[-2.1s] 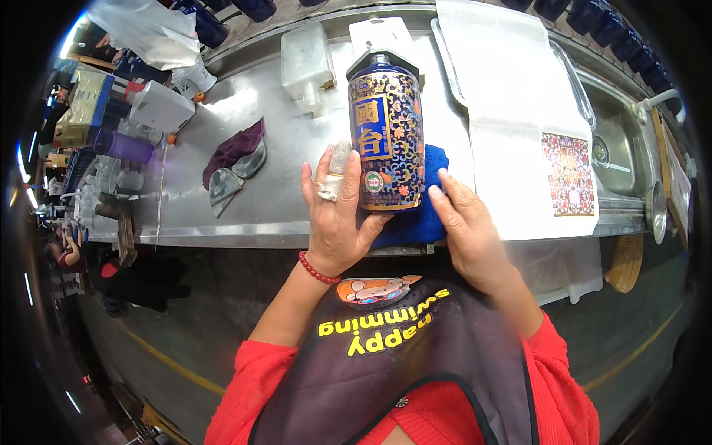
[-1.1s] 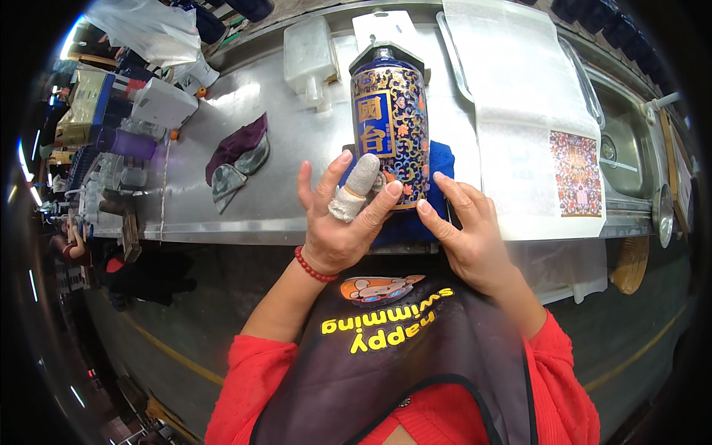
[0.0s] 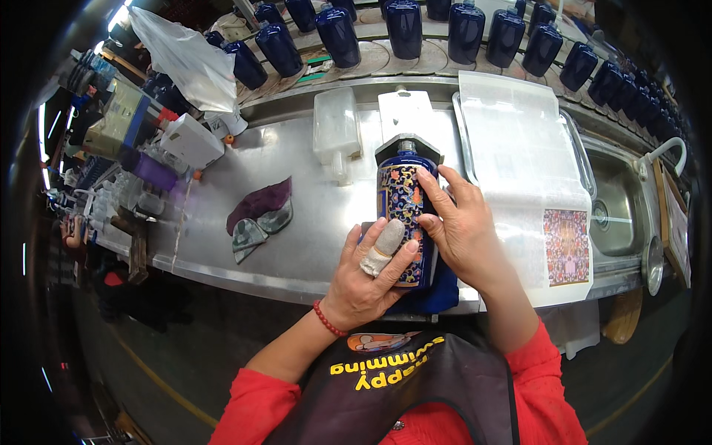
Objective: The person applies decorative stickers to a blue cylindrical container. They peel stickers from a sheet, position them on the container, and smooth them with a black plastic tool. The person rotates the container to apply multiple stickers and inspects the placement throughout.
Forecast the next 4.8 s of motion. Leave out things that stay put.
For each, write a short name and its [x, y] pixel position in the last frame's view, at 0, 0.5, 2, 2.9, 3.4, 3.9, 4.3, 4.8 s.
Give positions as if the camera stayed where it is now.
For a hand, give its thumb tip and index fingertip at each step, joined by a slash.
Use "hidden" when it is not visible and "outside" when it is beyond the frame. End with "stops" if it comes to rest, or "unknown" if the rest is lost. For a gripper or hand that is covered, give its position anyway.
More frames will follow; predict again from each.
left hand: [407, 285]/[418, 246] [401, 280]/[424, 255] [397, 296]/[399, 264] [393, 280]/[378, 229] [395, 277]/[375, 215] [399, 276]/[370, 213] [437, 315]/[415, 235] [442, 273]/[400, 183]
right hand: [421, 218]/[421, 173] [435, 235]/[440, 189] [418, 305]/[408, 270] [425, 284]/[429, 242] stops

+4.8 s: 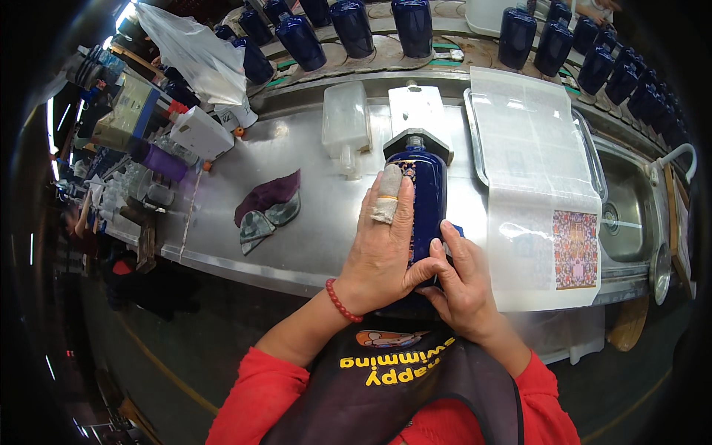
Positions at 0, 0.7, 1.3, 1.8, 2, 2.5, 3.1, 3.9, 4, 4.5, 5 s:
black plastic scraper: hidden hidden hidden [520, 199] [431, 157] [468, 167] [476, 183] [471, 165] [426, 215] [449, 195] [468, 177]
left hand: [446, 271]/[407, 179] [465, 244]/[424, 157] [450, 253]/[407, 165] [413, 286]/[386, 221] [411, 276]/[393, 221] [415, 281]/[403, 226] [415, 279]/[390, 216] [418, 283]/[383, 215] [419, 281]/[381, 214] [424, 284]/[384, 214] [426, 285]/[383, 214]
right hand: [429, 286]/[433, 241] [428, 290]/[431, 246] [427, 288]/[432, 244] [507, 202]/[514, 196] [429, 143]/[437, 137] [457, 147]/[462, 150] [461, 169]/[471, 167] [438, 211]/[438, 195] [435, 222]/[430, 209] [439, 230]/[439, 213] [472, 169]/[469, 155]

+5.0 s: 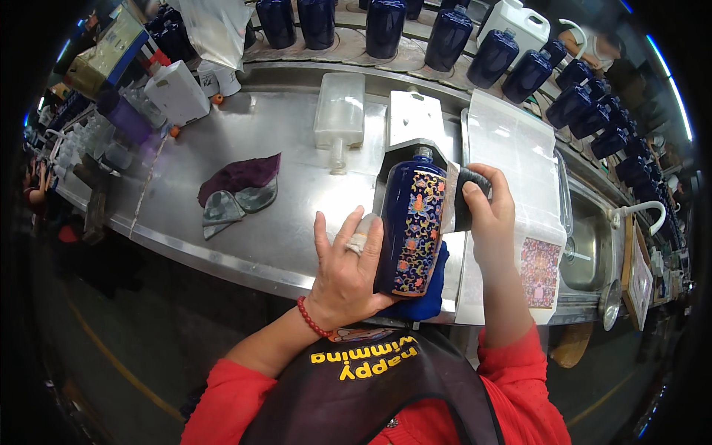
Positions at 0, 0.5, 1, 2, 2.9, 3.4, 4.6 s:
black plastic scraper: [463, 197] [426, 161] [435, 221] [424, 262] [455, 260] [401, 315] [420, 287]
left hand: [406, 294]/[377, 219] [410, 294]/[379, 219] [418, 289]/[381, 217] [411, 286]/[381, 208] [399, 278]/[369, 209] [391, 278]/[367, 210] [385, 286]/[366, 213]
right hand: [470, 191]/[467, 176] [438, 144]/[438, 129] [444, 217]/[442, 194] [429, 258]/[428, 231] [453, 255]/[458, 234] [421, 321]/[411, 310] [425, 304]/[422, 297]

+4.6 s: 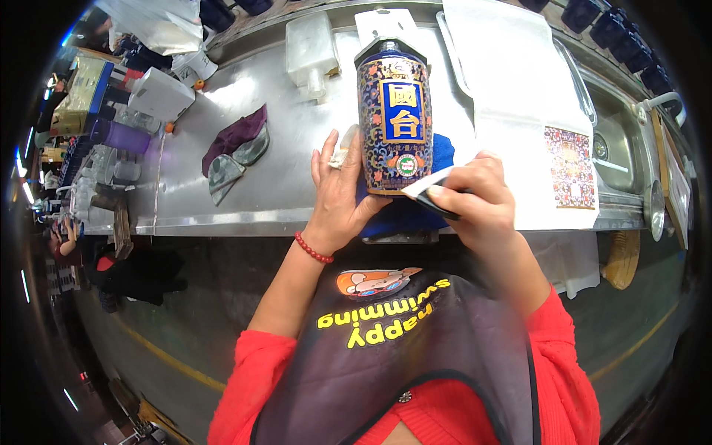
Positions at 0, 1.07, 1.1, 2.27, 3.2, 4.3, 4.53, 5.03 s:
blue decorated bottle: [395, 122] [399, 123] [398, 122] [397, 115] [390, 127] [356, 119] stops
black plastic scraper: [429, 194] [424, 191] [417, 192] [453, 176] [558, 140] hidden hidden hidden
floral patterned sticker: [570, 168] [570, 168] [570, 168] [570, 168] [570, 168] [560, 169] [572, 170] [595, 193]
left hand: [393, 200]/[356, 130] [402, 201]/[367, 126] [404, 200]/[366, 124] [425, 235]/[406, 161] [408, 147]/[386, 96] [481, 206]/[494, 182] [499, 199]/[516, 173] [593, 158]/[592, 147]
right hand: [441, 212]/[432, 205] [442, 198]/[426, 186] [438, 210]/[419, 200] [447, 190]/[445, 172] [558, 160]/[546, 147] [585, 144]/[589, 147] [598, 151]/[601, 151] [625, 178]/[629, 163]

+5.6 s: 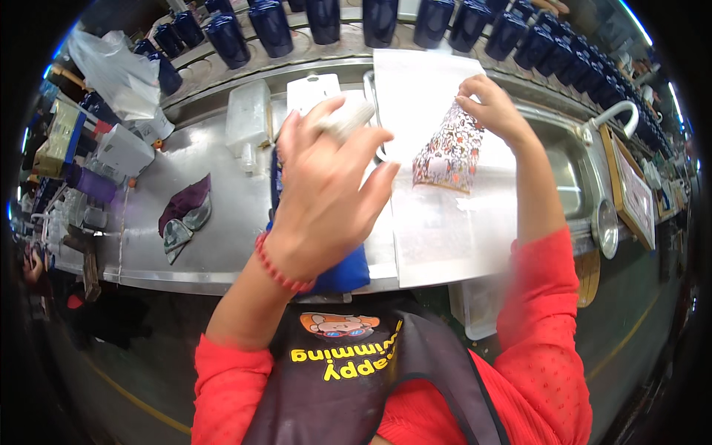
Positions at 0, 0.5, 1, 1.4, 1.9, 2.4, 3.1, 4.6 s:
blue decorated bottle: [276, 184] [324, 203] [314, 199] stops
floral patterned sticker: [449, 150] [438, 113] [375, 148] [294, 268] [311, 223] [310, 204] stops
left hand: [385, 176]/[383, 148] [318, 264]/[282, 210] [325, 273]/[277, 193] [294, 314]/[284, 246] [277, 182]/[269, 186] [268, 154]/[268, 157] [316, 279]/[275, 195] [308, 231]/[281, 164]
right hand: [457, 103]/[460, 104] [450, 91]/[454, 87] [416, 111]/[426, 103] [341, 266]/[344, 245] [331, 171]/[340, 162] [329, 146]/[337, 142] [328, 208]/[340, 146] [327, 217]/[333, 156]

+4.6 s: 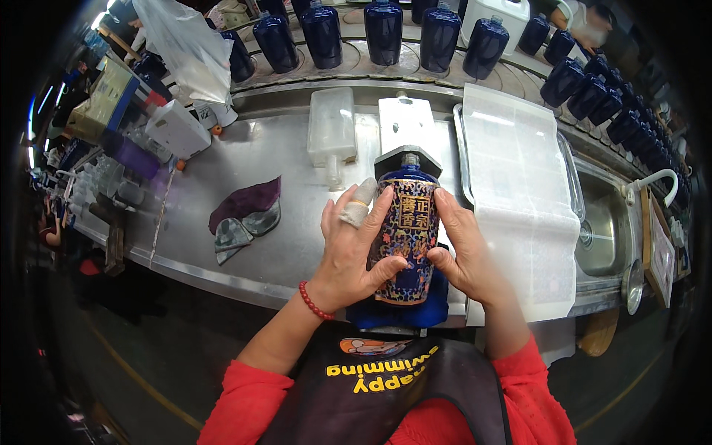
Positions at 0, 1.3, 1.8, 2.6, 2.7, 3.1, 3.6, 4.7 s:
blue decorated bottle: [406, 234] [411, 230] [441, 226] [425, 231] [424, 232] [414, 235] [409, 235] [410, 229]
floral patterned sticker: [406, 241] [411, 236] [440, 231] [422, 235] [421, 237] [410, 240] [407, 241] [415, 234]
left hand: [408, 267]/[386, 191] [370, 319]/[359, 253] [393, 338]/[388, 288] [403, 292]/[397, 239] [404, 294]/[397, 241] [395, 277]/[381, 214] [392, 303]/[358, 236] [374, 284]/[374, 243]
right hand: [424, 255]/[438, 193] [425, 295]/[444, 203] [442, 289]/[471, 200] [437, 292]/[463, 208] [436, 294]/[462, 209] [431, 287]/[455, 205] [430, 289]/[453, 206] [417, 284]/[432, 209]

